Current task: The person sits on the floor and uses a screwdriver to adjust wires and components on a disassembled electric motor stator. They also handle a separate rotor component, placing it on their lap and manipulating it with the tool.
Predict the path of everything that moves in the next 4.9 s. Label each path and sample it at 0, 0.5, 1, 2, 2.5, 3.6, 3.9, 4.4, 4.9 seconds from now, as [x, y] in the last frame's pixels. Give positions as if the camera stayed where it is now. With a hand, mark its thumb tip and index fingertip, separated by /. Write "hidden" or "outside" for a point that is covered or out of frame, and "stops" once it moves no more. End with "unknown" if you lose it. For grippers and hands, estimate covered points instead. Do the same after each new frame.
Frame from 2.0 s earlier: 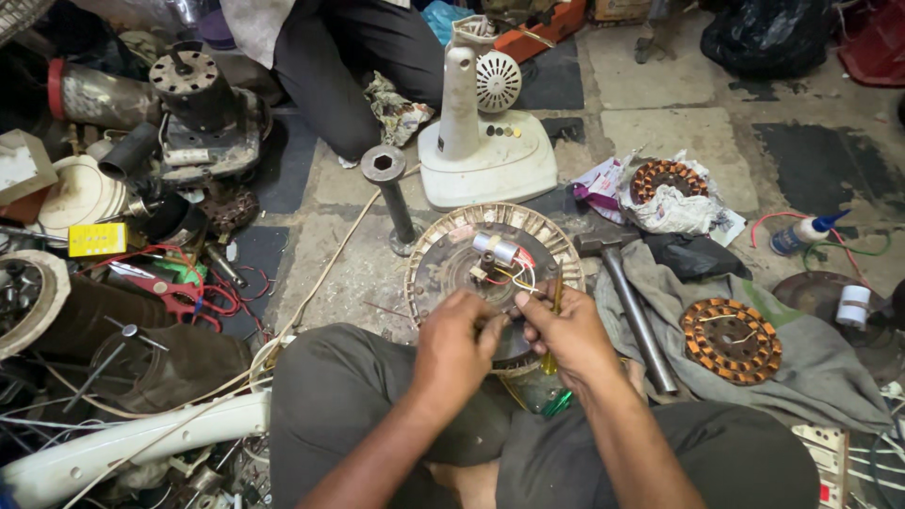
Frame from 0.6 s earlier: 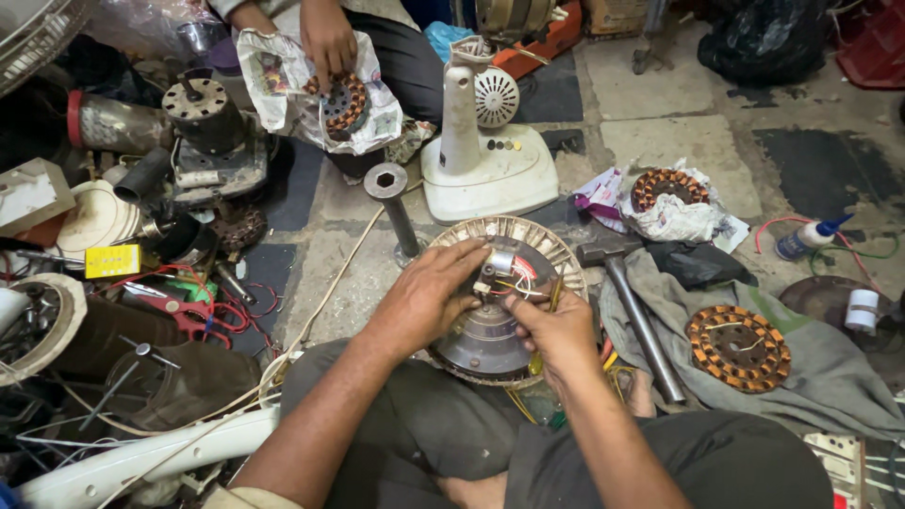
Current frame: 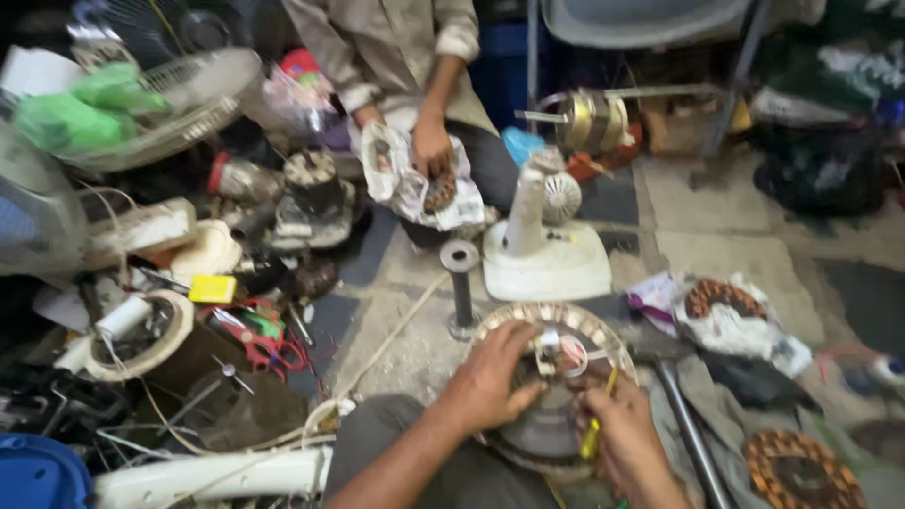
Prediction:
yellow screwdriver: [597, 417] [573, 427] [569, 424] [577, 417] [573, 415] [597, 386] stops
right hand: [579, 385]/[578, 370] [576, 446]/[578, 418] [566, 434]/[572, 407] [579, 418]/[575, 406] [584, 422]/[579, 417] [561, 381]/[562, 373] stops

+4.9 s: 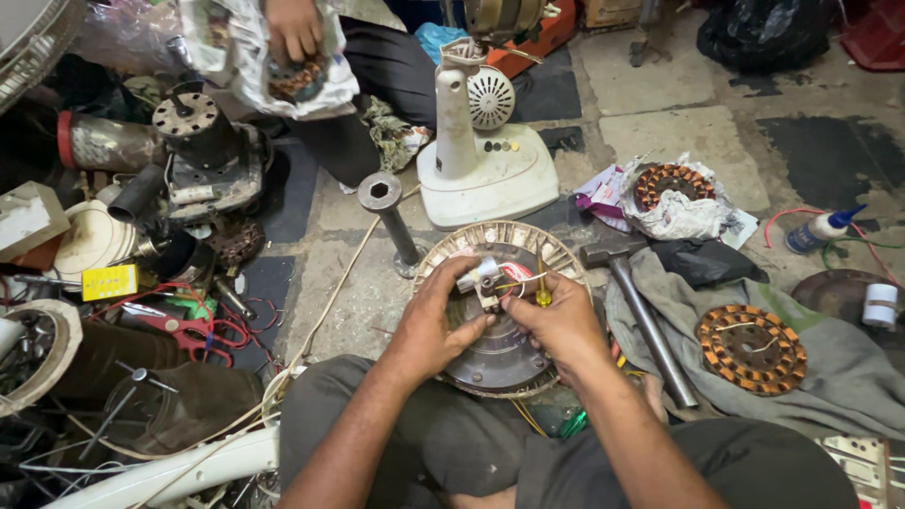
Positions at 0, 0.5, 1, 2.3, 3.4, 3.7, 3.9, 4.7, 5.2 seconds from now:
yellow screwdriver: [543, 296] [539, 298] [538, 287] [535, 352] [514, 331] [517, 330] [522, 332] [546, 328] hidden
left hand: [489, 322]/[472, 259] [481, 324]/[500, 255] [499, 320]/[534, 261] [500, 326]/[510, 265] [495, 325]/[508, 274] [499, 324]/[513, 274] [501, 326]/[513, 272] [512, 320]/[528, 262] [476, 259]/[467, 209]
right hand: [504, 300]/[508, 292] [509, 304]/[507, 300] [511, 291]/[514, 301] [538, 368]/[531, 339] [516, 343]/[524, 333] [521, 338]/[522, 334] [529, 336]/[526, 338] [555, 329]/[552, 338] outside

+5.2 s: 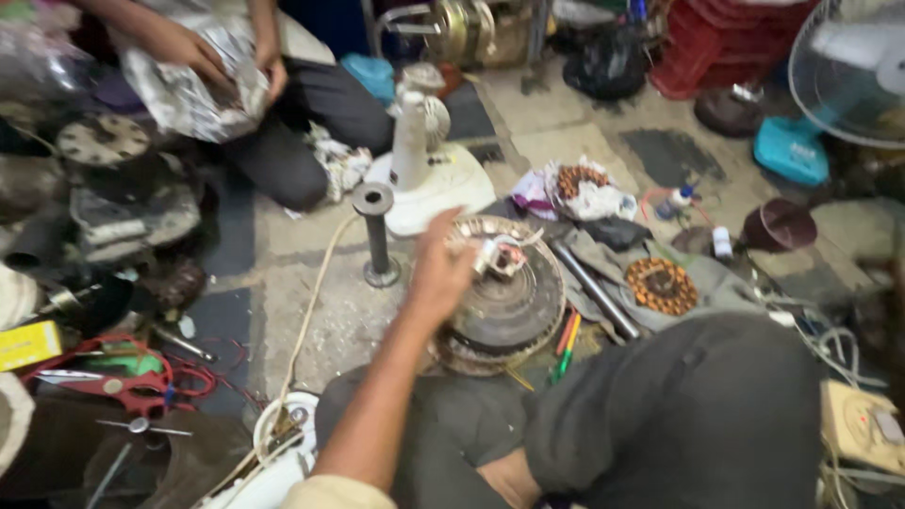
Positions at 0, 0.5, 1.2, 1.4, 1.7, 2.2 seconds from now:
yellow wire: [519, 379] [519, 379] [499, 388] [495, 391] [479, 406] outside
left hand: [475, 245]/[458, 205] [420, 366]/[422, 360] [479, 388]/[455, 364] [452, 377]/[450, 377] [403, 358]/[421, 351] [43, 411]/[121, 387]
right hand: [862, 265]/[833, 269] [572, 379]/[562, 360] [501, 371]/[503, 372] [504, 400]/[499, 385] [553, 460]/[541, 446] [586, 485]/[563, 477]

